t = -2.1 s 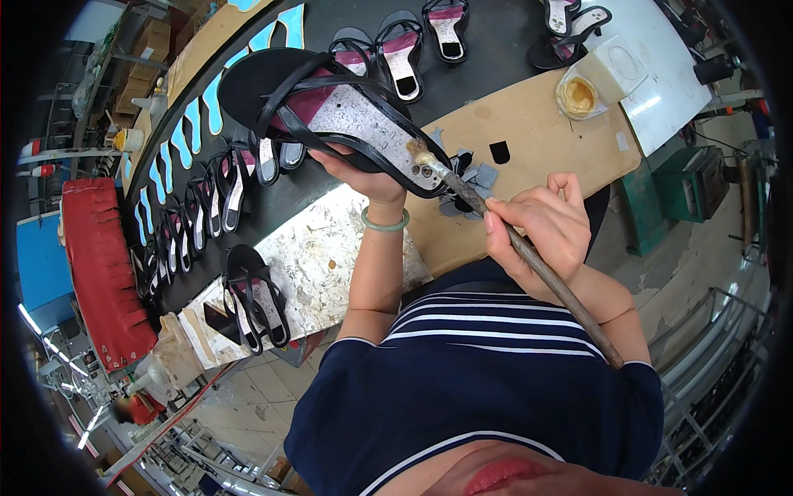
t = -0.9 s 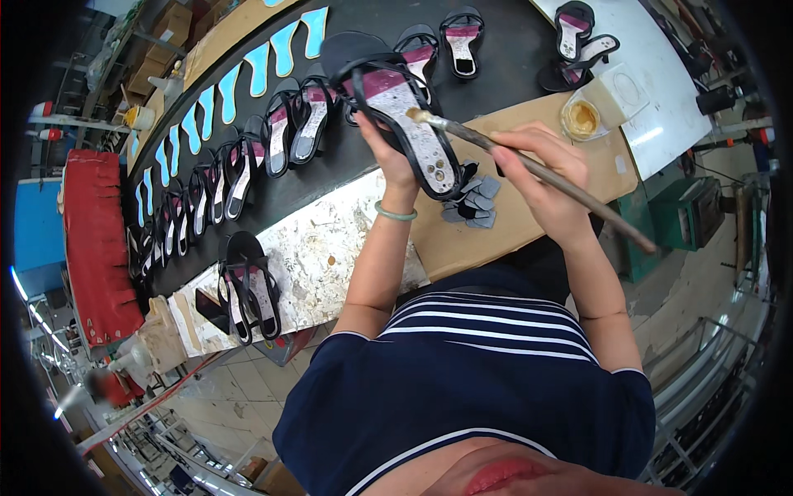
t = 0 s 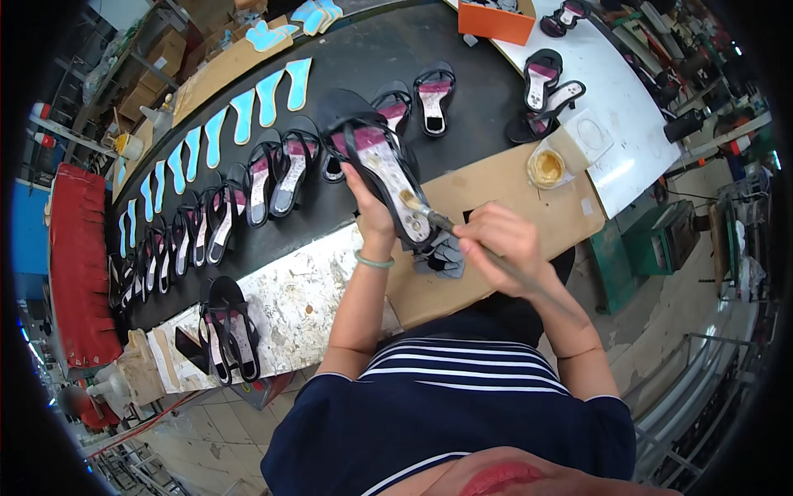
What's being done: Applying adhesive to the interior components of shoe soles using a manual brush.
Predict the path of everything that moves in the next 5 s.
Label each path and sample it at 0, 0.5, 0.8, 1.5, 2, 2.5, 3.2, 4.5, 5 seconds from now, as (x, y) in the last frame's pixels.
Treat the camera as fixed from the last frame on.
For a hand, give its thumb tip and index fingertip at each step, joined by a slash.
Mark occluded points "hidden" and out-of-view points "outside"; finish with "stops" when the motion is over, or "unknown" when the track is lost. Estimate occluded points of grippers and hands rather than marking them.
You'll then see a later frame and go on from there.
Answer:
long-handled glue brush: (489, 254) (483, 192) (488, 158) (421, 189) (613, 188) (624, 197) (605, 185) (531, 193) (488, 158)
black strappy heeled sandal: (378, 164) (296, 171) (326, 175) (406, 165) (418, 133) (418, 135) (403, 134) (453, 157) (454, 184)
small black heel pad: (470, 218) (470, 218) (457, 195) (405, 230) (414, 195) (428, 189) (406, 188) (427, 205) (424, 215)
left hand: (339, 167)/(372, 144) (254, 173)/(277, 143) (286, 173)/(320, 151) (367, 143)/(419, 154) (380, 112)/(425, 106) (386, 109)/(433, 121) (369, 110)/(412, 113) (434, 111)/(470, 123) (454, 128)/(480, 153)
right hand: (469, 240)/(466, 232) (487, 206)/(489, 196) (482, 199)/(488, 189) (424, 219)/(429, 206) (653, 172)/(609, 165) (592, 176)/(591, 176) (578, 175)/(575, 184) (487, 194)/(487, 196) (462, 187)/(470, 186)

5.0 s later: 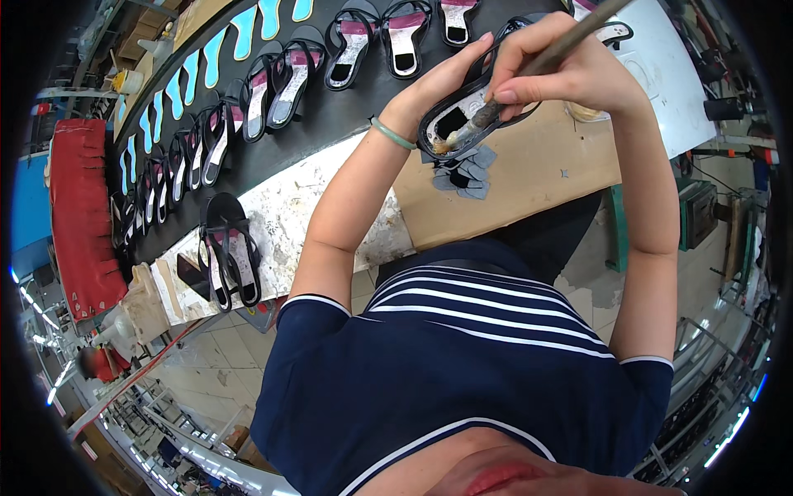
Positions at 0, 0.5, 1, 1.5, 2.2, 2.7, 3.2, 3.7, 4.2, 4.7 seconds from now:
long-handled glue brush: (533, 67) (504, 66) (686, 84) (691, 200) (692, 169) (692, 167) (670, 156) (655, 111) (662, 156) (621, 107)
black strappy heeled sandal: (483, 99) (490, 114) (492, 75) (488, 5) stops
black strappy heeled sandal: (586, 12) (586, 12) (586, 12) (586, 12) (581, 16) outside outside (428, 18) (386, 43) (447, 65)
small black heel pad: (451, 123) (447, 133) (469, 111) (495, 25) hidden hidden (503, 23) stops
left hand: (488, 37)/(515, 70) (501, 68)/(509, 90) (474, 35)/(510, 59) outside (571, 19)/(564, 25) (541, 0)/(540, 7) outside (361, 17)/(412, 2) (342, 44)/(372, 29) (394, 49)/(447, 48)
right hand: (499, 95)/(508, 96) (488, 98)/(481, 93) (716, 81)/(698, 75) (706, 193)/(696, 192) (711, 183)/(703, 177) (703, 164)/(693, 157) (650, 134)/(646, 136) (629, 92)/(624, 101) (640, 127)/(633, 134) (649, 113)/(622, 87)

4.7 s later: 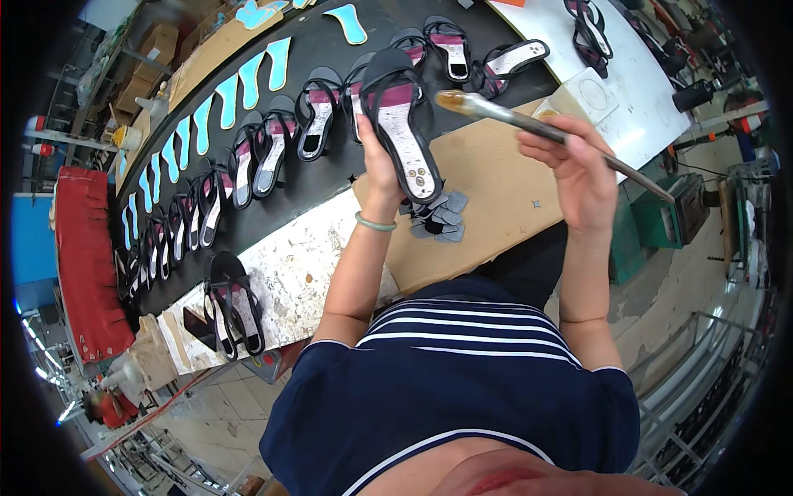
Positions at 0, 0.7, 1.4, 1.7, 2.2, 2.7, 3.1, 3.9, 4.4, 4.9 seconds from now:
long-handled glue brush: (558, 135) (524, 157) (492, 152) (493, 150) (495, 147) (492, 153) (489, 151) (516, 154) (489, 151) (478, 149)
black strappy heeled sandal: (400, 125) (416, 121) (429, 121) (428, 121) (427, 121) (428, 123) (429, 127) (426, 126) stops
left hand: (354, 115)/(402, 106) (373, 111)/(426, 111) (389, 112)/(439, 101) (391, 112)/(437, 100) (386, 111)/(434, 97) (388, 111)/(440, 104) (384, 112)/(441, 107) (383, 116)/(435, 115) (382, 105)/(433, 91) (383, 107)/(431, 95)
right hand: (587, 133)/(556, 115) (491, 140)/(490, 127) (466, 127)/(472, 112) (466, 121)/(472, 111) (467, 119)/(472, 110) (458, 124)/(463, 113) (455, 129)/(458, 117) (478, 140)/(479, 131) (461, 123)/(464, 108) (452, 118)/(458, 108)

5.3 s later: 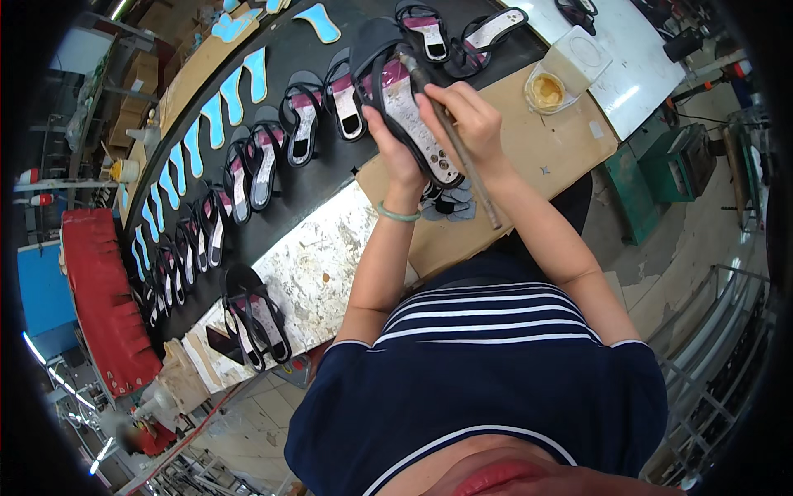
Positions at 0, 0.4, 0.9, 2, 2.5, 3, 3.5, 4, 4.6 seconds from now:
long-handled glue brush: (452, 134) (419, 160) (419, 174) (465, 225) (546, 104) (465, 155) (520, 154) (573, 197) (479, 146)
black strappy heeled sandal: (403, 105) (372, 94) (366, 96) (367, 104) (375, 90) (396, 82) (372, 75) (331, 73) (387, 68)
left hand: (362, 109)/(401, 82) (357, 129)/(387, 114) (355, 136)/(394, 127) (345, 134)/(337, 107) (347, 105)/(355, 84) (365, 103)/(368, 72) (343, 88)/(344, 61) (295, 89)/(300, 59) (352, 70)/(352, 39)
right hand: (423, 104)/(430, 93) (399, 121)/(409, 113) (402, 129)/(414, 133) (437, 178)/(446, 184) (518, 120)/(500, 92) (467, 153)/(429, 91) (526, 149)/(492, 114) (576, 193)/(548, 175) (479, 137)/(427, 90)

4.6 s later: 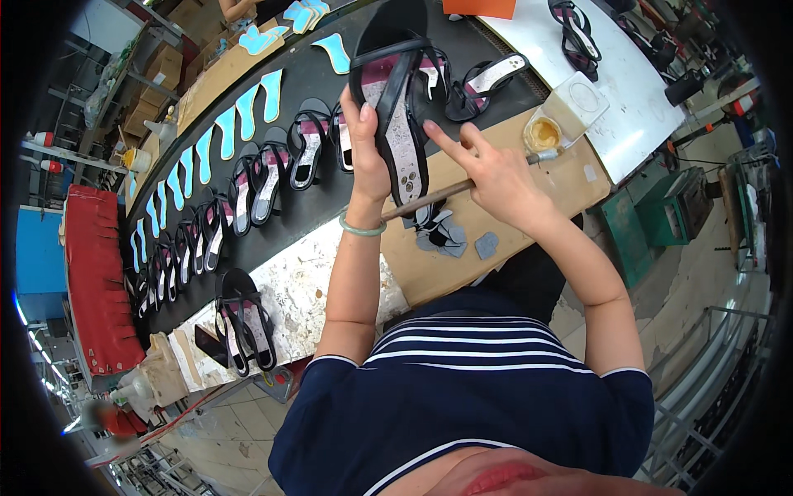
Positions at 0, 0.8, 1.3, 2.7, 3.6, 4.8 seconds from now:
long-handled glue brush: (471, 184) (552, 152) (512, 124) (462, 196) (457, 218) (541, 241)
black strappy heeled sandal: (394, 105) (379, 92) (401, 92) (400, 116) (407, 121) (363, 121)
left hand: (364, 105)/(367, 76) (345, 85)/(358, 61) (374, 84)/(377, 57) (369, 122)/(385, 98) (381, 123)/(385, 96) (325, 125)/(356, 105)
right hand: (472, 175)/(428, 129) (535, 179)/(504, 148) (495, 156)/(454, 130) (465, 194)/(454, 177) (464, 207)/(457, 194) (540, 233)/(536, 219)

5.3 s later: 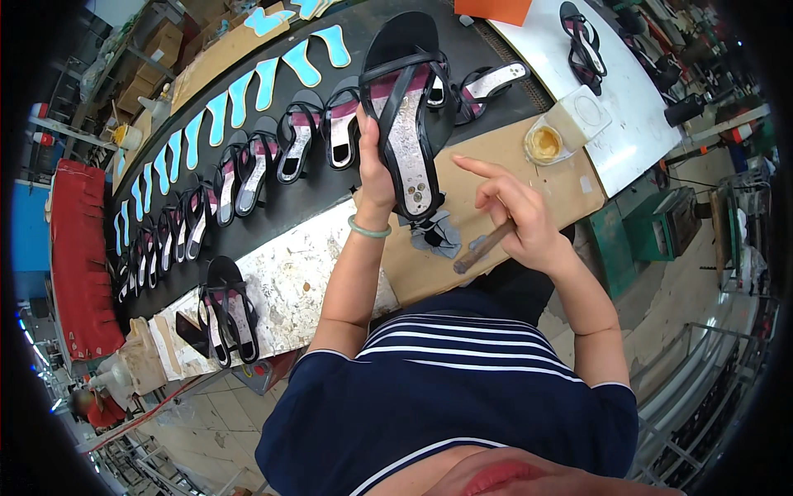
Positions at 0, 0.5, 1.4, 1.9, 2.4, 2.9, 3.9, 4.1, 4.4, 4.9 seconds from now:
long-handled glue brush: (498, 236) (467, 212) (488, 108) (488, 110) (491, 116) (491, 123) (519, 132) (576, 117) (531, 194) (476, 225)
black strappy heeled sandal: (404, 118) (417, 116) (422, 114) (427, 121) (424, 125) (426, 130) (436, 138) (423, 135) (366, 129) (401, 125)
left hand: (370, 119)/(384, 92) (383, 128)/(394, 100) (391, 129)/(394, 99) (404, 136)/(400, 101) (402, 136)/(401, 102) (405, 136)/(405, 103) (412, 140)/(415, 112) (389, 134)/(403, 117) (337, 129)/(353, 117) (355, 139)/(396, 119)
right hand: (498, 212)/(483, 199) (469, 175)/(459, 158) (443, 118)/(483, 86) (444, 126)/(481, 85) (443, 141)/(476, 96) (446, 144)/(477, 95) (461, 158)/(487, 100) (521, 113)/(542, 71) (516, 197)/(528, 165) (457, 209)/(441, 173)

